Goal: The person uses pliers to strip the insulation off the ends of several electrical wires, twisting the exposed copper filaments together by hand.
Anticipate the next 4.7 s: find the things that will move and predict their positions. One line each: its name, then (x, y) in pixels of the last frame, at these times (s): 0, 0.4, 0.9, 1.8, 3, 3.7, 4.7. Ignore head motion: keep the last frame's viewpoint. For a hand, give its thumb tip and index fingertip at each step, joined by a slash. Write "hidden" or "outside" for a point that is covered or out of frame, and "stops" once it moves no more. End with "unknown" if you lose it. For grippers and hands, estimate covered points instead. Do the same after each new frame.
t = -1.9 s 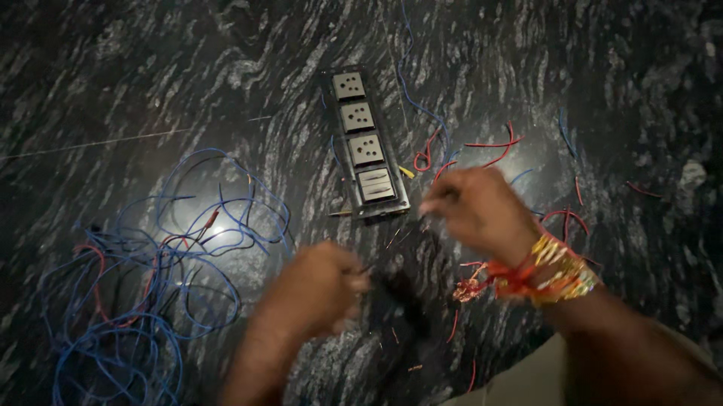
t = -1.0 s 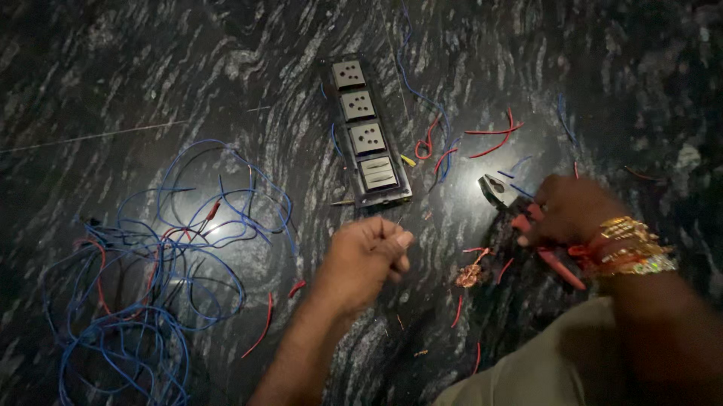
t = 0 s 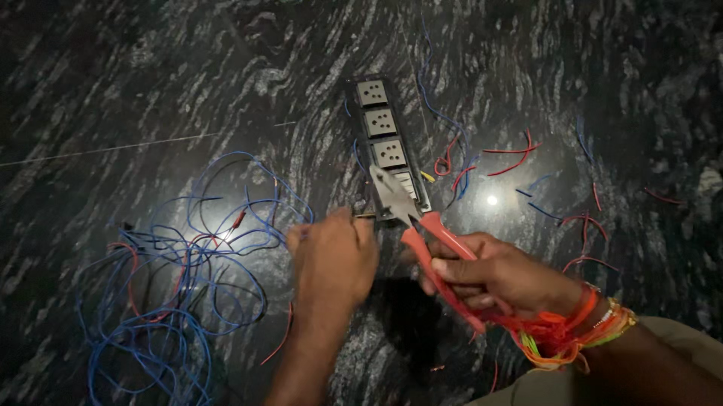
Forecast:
red-handled pliers: (425, 235) (418, 241) (411, 238) (410, 240) (417, 250) (427, 234) (420, 236)
short black wire with copper end: (352, 212) (370, 216) (371, 218) (377, 229) (373, 232) (376, 221) (374, 229)
left hand: (357, 217)/(350, 229) (368, 224)/(365, 233) (375, 227)/(363, 224) (367, 232)/(365, 230) (404, 237)/(367, 260) (400, 234)/(368, 245) (417, 246)/(375, 260)
right hand: (442, 257)/(425, 278) (434, 273)/(414, 266) (431, 270)/(420, 255) (426, 273)/(409, 239) (421, 273)/(409, 278) (416, 260)/(413, 273) (420, 274)/(416, 273)

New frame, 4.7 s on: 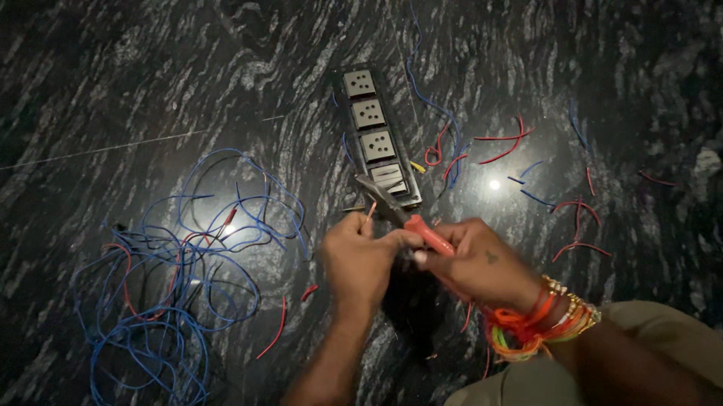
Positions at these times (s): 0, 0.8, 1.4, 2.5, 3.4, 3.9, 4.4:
red-handled pliers: (411, 224) (451, 236) (444, 229) (397, 253) stops
short black wire with copper end: (368, 218) (378, 233) (350, 200) (348, 218) (387, 227) (428, 192) (370, 207)
left hand: (413, 234)/(370, 249) (420, 230)/(382, 261) (332, 178)/(355, 175) (310, 178)/(324, 174) (387, 196)/(393, 202) (391, 223)/(390, 237) (370, 196)/(377, 192)
right hand: (416, 261)/(412, 261) (430, 260)/(431, 228) (470, 255)/(449, 238) (389, 252)/(392, 268) (402, 229)/(392, 224) (445, 177)/(435, 184) (396, 231)/(388, 223)

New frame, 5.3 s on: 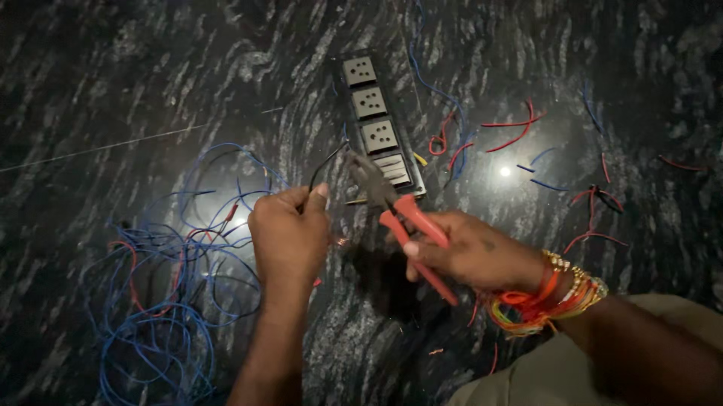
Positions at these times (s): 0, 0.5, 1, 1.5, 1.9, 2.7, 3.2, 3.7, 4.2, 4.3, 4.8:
red-handled pliers: (401, 218) (395, 212) (418, 216) (432, 211) (432, 214) (434, 227) (437, 226) (433, 226) (447, 214) (450, 214) (435, 219)
short black wire with copper end: (314, 184) (350, 202) (361, 165) (388, 196) (385, 213) (391, 225) (389, 216) (385, 202) (310, 175) (282, 172) (368, 176)
left hand: (322, 186)/(318, 214) (351, 204)/(344, 213) (359, 177)/(370, 158) (389, 209)/(378, 215) (407, 223)/(384, 238) (430, 236)/(379, 253) (430, 228)/(379, 248) (382, 207)/(391, 217) (343, 179)/(344, 168) (289, 173)/(289, 155) (363, 184)/(381, 206)
right hand: (406, 246)/(399, 252) (418, 253)/(399, 231) (398, 243)/(417, 265) (422, 228)/(423, 222) (431, 232)/(436, 233) (413, 239)/(428, 263) (427, 250)/(425, 254) (412, 244)/(417, 258) (420, 231)/(426, 246) (417, 233)/(428, 252) (413, 244)/(414, 241)

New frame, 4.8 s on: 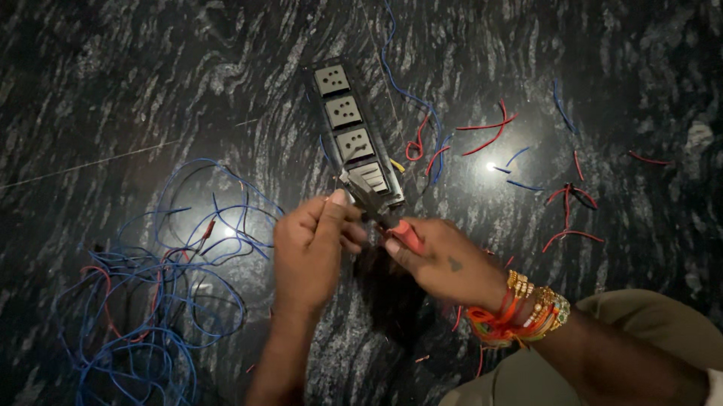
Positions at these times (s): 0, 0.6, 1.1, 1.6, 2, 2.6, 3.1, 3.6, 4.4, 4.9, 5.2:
red-handled pliers: (399, 229) (399, 223) (404, 224) (402, 222) (408, 215) (419, 208) (389, 250) (382, 284) (375, 307) (416, 234) (410, 223)
short black wire with copper end: (341, 184) (351, 209) (351, 204) (352, 210) (322, 205) (345, 183) (278, 184) (289, 194) (304, 211) (322, 209) (345, 207)
left hand: (336, 192)/(357, 214) (351, 217)/(359, 243) (341, 214)/(354, 228) (348, 211)/(332, 188) (319, 199)/(316, 185) (258, 181)/(255, 182) (299, 192)/(295, 186) (139, 219)/(120, 216) (304, 194)/(302, 190) (324, 197)/(327, 198) (349, 211)/(350, 210)
right hand: (391, 249)/(393, 246) (390, 240)/(404, 258) (391, 242)/(403, 253) (397, 238)/(412, 236) (397, 231)/(404, 232) (408, 222)/(415, 243) (376, 266)/(382, 283) (370, 288)/(374, 316) (370, 327)/(399, 351) (412, 257)/(428, 272) (403, 243)/(409, 247)

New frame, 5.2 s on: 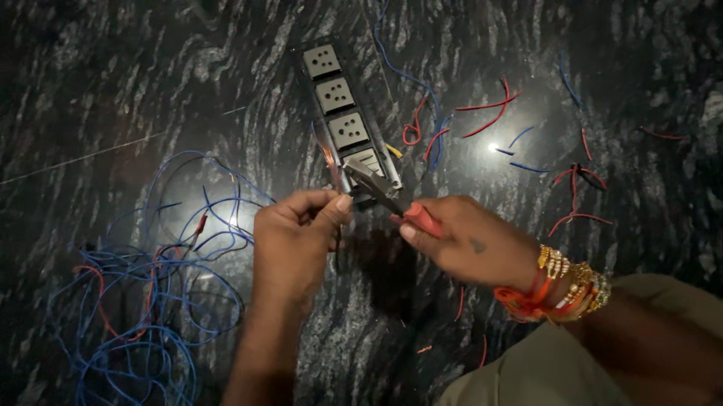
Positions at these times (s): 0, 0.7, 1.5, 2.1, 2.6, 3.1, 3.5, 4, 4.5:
red-handled pliers: (411, 213) (413, 214) (422, 205) (416, 210) (418, 211) (417, 212) (445, 170) (418, 209) (419, 209)
short black wire with copper end: (341, 197) (347, 200) (358, 206) (355, 205) (354, 204) (351, 202) (358, 205) (356, 204) (348, 200)
left hand: (346, 201)/(347, 200) (352, 203)/(356, 205) (367, 214)/(366, 216) (365, 212)/(364, 216) (362, 211)/(362, 214) (359, 207)/(359, 210) (367, 217)/(368, 218) (363, 210)/(363, 213) (354, 206)/(354, 209)
right hand: (404, 235)/(410, 238) (396, 233)/(417, 243) (414, 222)/(426, 242) (406, 230)/(421, 244) (409, 231)/(426, 246) (405, 232)/(428, 242) (425, 182)/(433, 204) (407, 228)/(415, 236) (405, 230)/(433, 246)

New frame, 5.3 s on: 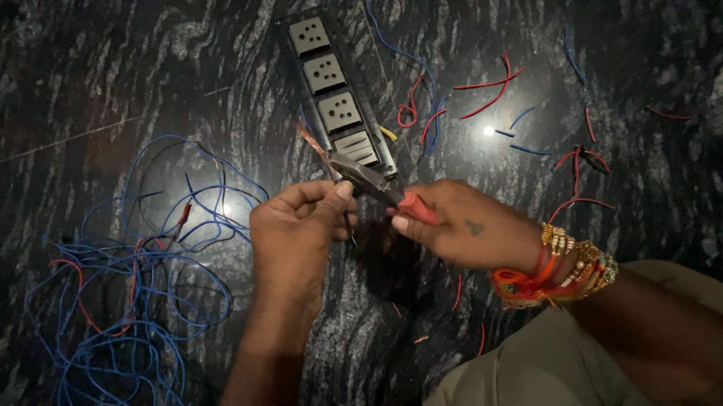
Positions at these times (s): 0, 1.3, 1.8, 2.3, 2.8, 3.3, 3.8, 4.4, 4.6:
red-handled pliers: (407, 202) (444, 232) (451, 247) (439, 201) (435, 204) (460, 163) (431, 199) (423, 200) (423, 196)
short black wire with copper end: (337, 184) (304, 180) (325, 181) (350, 190) stops
left hand: (344, 186)/(345, 190) (309, 179)/(307, 181) (333, 185)/(333, 192) (360, 197)/(357, 201) (363, 200)/(362, 205) (365, 202)/(362, 206) (364, 201)/(362, 201) (358, 191)/(356, 195) (364, 196)/(361, 200)
right hand: (396, 226)/(412, 228) (440, 262)/(460, 255) (464, 272)/(462, 269) (427, 225)/(464, 226) (419, 227)/(451, 237) (432, 178)/(443, 198) (416, 222)/(441, 235) (405, 218)/(438, 242) (405, 212)/(436, 235)

